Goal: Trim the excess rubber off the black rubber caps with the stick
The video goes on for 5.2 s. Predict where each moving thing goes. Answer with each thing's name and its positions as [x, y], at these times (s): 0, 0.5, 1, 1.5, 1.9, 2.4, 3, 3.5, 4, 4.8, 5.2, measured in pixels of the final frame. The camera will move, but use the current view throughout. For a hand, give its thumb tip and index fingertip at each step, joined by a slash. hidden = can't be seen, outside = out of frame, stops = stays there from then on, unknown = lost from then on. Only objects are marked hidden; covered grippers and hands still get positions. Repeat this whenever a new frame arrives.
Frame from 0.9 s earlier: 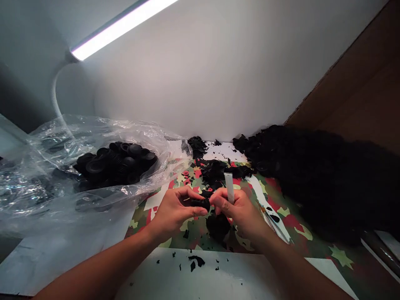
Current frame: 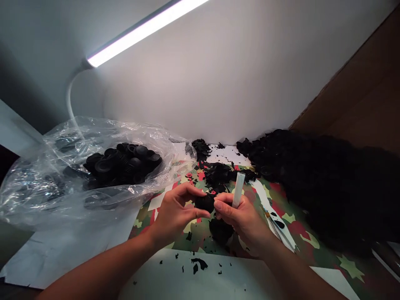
white flat stick: [238, 191] [238, 195] [230, 191] [256, 180] [258, 214] [253, 219] [239, 211] [267, 201] [254, 186] [232, 192] [219, 182]
black rubber cap: [221, 230] [221, 230] [217, 202] [202, 199] [203, 195] [202, 195] [206, 199] [209, 201] [206, 201] [203, 211] [208, 208]
left hand: [215, 215]/[205, 199] [138, 153]/[143, 146] [205, 192]/[208, 193] [209, 198]/[200, 185] [207, 195]/[200, 181] [210, 201]/[200, 181] [212, 206]/[199, 175] [204, 196]/[205, 190] [209, 202]/[203, 198] [205, 206]/[200, 207] [210, 206]/[210, 203]
right hand: [215, 200]/[215, 213] [232, 211]/[229, 207] [218, 201]/[221, 203] [234, 181]/[226, 193] [223, 198]/[221, 200] [219, 204]/[223, 212] [229, 191]/[221, 191] [232, 186]/[230, 192] [239, 178]/[237, 192] [233, 208]/[243, 219] [221, 191]/[217, 207]

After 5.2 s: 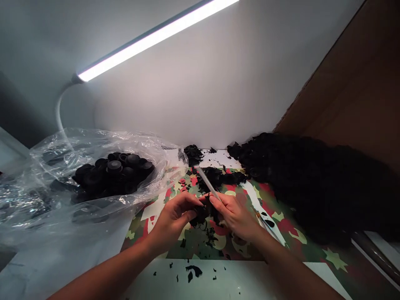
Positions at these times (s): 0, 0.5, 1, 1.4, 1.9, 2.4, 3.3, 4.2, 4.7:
white flat stick: [209, 185] [208, 197] [195, 218] [211, 194] [214, 195] [240, 186] [208, 216] [217, 266] [222, 210]
black rubber cap: [199, 212] [198, 211] [196, 225] [198, 212] [193, 205] [193, 204] [195, 211] [181, 196] [185, 202]
left hand: [200, 209]/[200, 206] [195, 203]/[198, 201] [205, 242]/[205, 230] [205, 216]/[203, 213] [194, 206]/[192, 197] [197, 206]/[197, 191] [196, 216]/[206, 209] [187, 196]/[182, 199] [189, 199]/[181, 200]
right hand: [210, 194]/[208, 210] [205, 205]/[205, 209] [201, 222]/[208, 233] [204, 198]/[210, 212] [211, 197]/[219, 211] [225, 185]/[210, 197] [214, 212]/[209, 217] [211, 222]/[213, 239] [211, 205]/[213, 210]

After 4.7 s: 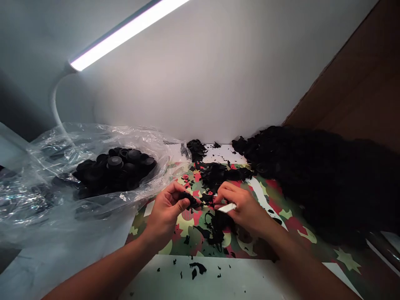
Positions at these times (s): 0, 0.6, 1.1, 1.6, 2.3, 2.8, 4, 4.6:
white flat stick: [227, 208] [256, 211] [253, 223] [249, 223] [254, 219] [245, 257] [247, 237] [253, 226]
black rubber cap: [189, 200] [193, 207] [194, 206] [193, 207] [195, 207] [194, 206] [196, 211] [198, 211]
left hand: [193, 198]/[185, 198] [201, 206]/[192, 206] [200, 204]/[191, 205] [198, 205]/[188, 207] [199, 206]/[190, 207] [200, 209]/[191, 209] [207, 215]/[194, 212] [208, 217]/[195, 214]
right hand: [216, 202]/[218, 208] [216, 205]/[221, 208] [212, 210]/[221, 223] [214, 201]/[216, 213] [214, 210]/[225, 222] [212, 214]/[199, 209] [212, 209]/[206, 209] [212, 214]/[221, 226]

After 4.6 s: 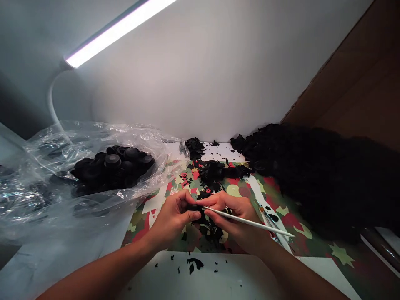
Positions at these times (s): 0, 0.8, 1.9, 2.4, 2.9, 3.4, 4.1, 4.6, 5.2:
white flat stick: [249, 222] [238, 238] [248, 241] [253, 252] [276, 220] [261, 248] [262, 246] [260, 236] [251, 233]
left hand: [205, 213]/[192, 210] [206, 215]/[194, 212] [208, 219]/[202, 197] [203, 210]/[200, 200] [199, 205]/[195, 202] [201, 206]/[198, 204] [202, 208]/[199, 206] [205, 211]/[202, 209] [200, 217]/[198, 217]
right hand: [208, 211]/[217, 222] [211, 204]/[205, 210] [206, 200]/[208, 216] [208, 204]/[211, 219] [232, 180]/[216, 185] [213, 215]/[216, 221] [208, 212]/[210, 220] [213, 199]/[215, 210] [204, 215]/[206, 221]

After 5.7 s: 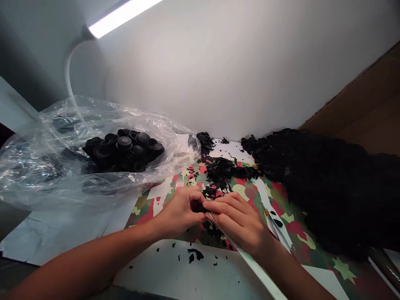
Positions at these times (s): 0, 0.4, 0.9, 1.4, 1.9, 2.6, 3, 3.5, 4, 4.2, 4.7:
white flat stick: [249, 260] [271, 210] [223, 196] [236, 183] [239, 183] [224, 194] [242, 173] [226, 199] [231, 170] [245, 174] [240, 189]
black rubber cap: [198, 206] [205, 196] [198, 192] [209, 193] [208, 196] [202, 200] [209, 219] [201, 203] [208, 217] [205, 207] [207, 201]
left hand: [209, 217]/[205, 217] [213, 206]/[208, 194] [211, 201]/[209, 182] [209, 194]/[204, 193] [215, 203]/[210, 191] [216, 208]/[208, 204] [226, 229]/[214, 222] [218, 212]/[208, 211] [222, 221]/[211, 219] [222, 220]/[213, 210] [217, 207]/[210, 200]
right hand: [212, 217]/[211, 226] [224, 188]/[224, 196] [215, 197]/[206, 202] [223, 185]/[222, 207] [218, 189]/[223, 210] [218, 200]/[216, 208] [233, 179]/[235, 189] [216, 202]/[214, 211] [235, 191]/[235, 192] [240, 174]/[242, 192] [220, 196]/[220, 210]

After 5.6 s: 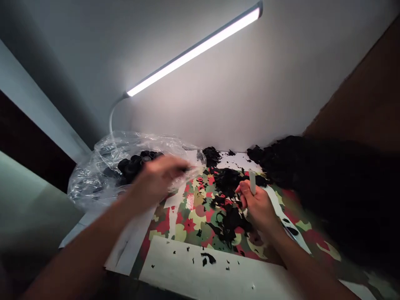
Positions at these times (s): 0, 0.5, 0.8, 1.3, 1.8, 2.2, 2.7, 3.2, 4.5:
white flat stick: [252, 183] [247, 172] [216, 214] [248, 191] [223, 182] [219, 183] [217, 181] [267, 184] [232, 201]
black rubber cap: hidden hidden [225, 180] [227, 180] [218, 186] [217, 188] [221, 190] [224, 184] [216, 186]
left hand: [179, 172]/[188, 167] [164, 149]/[164, 157] [206, 191]/[216, 191] [220, 180]/[218, 176] [217, 184]/[215, 180] [214, 191]/[218, 187] [218, 197]/[215, 201] [216, 184]/[215, 181] [219, 190]/[214, 184]
right hand: [240, 181]/[239, 194] [236, 173]/[236, 187] [221, 241]/[214, 214] [262, 209]/[255, 204] [225, 189]/[217, 182] [225, 185]/[219, 189] [226, 189]/[220, 190] [251, 172]/[233, 180] [227, 182]/[221, 183]

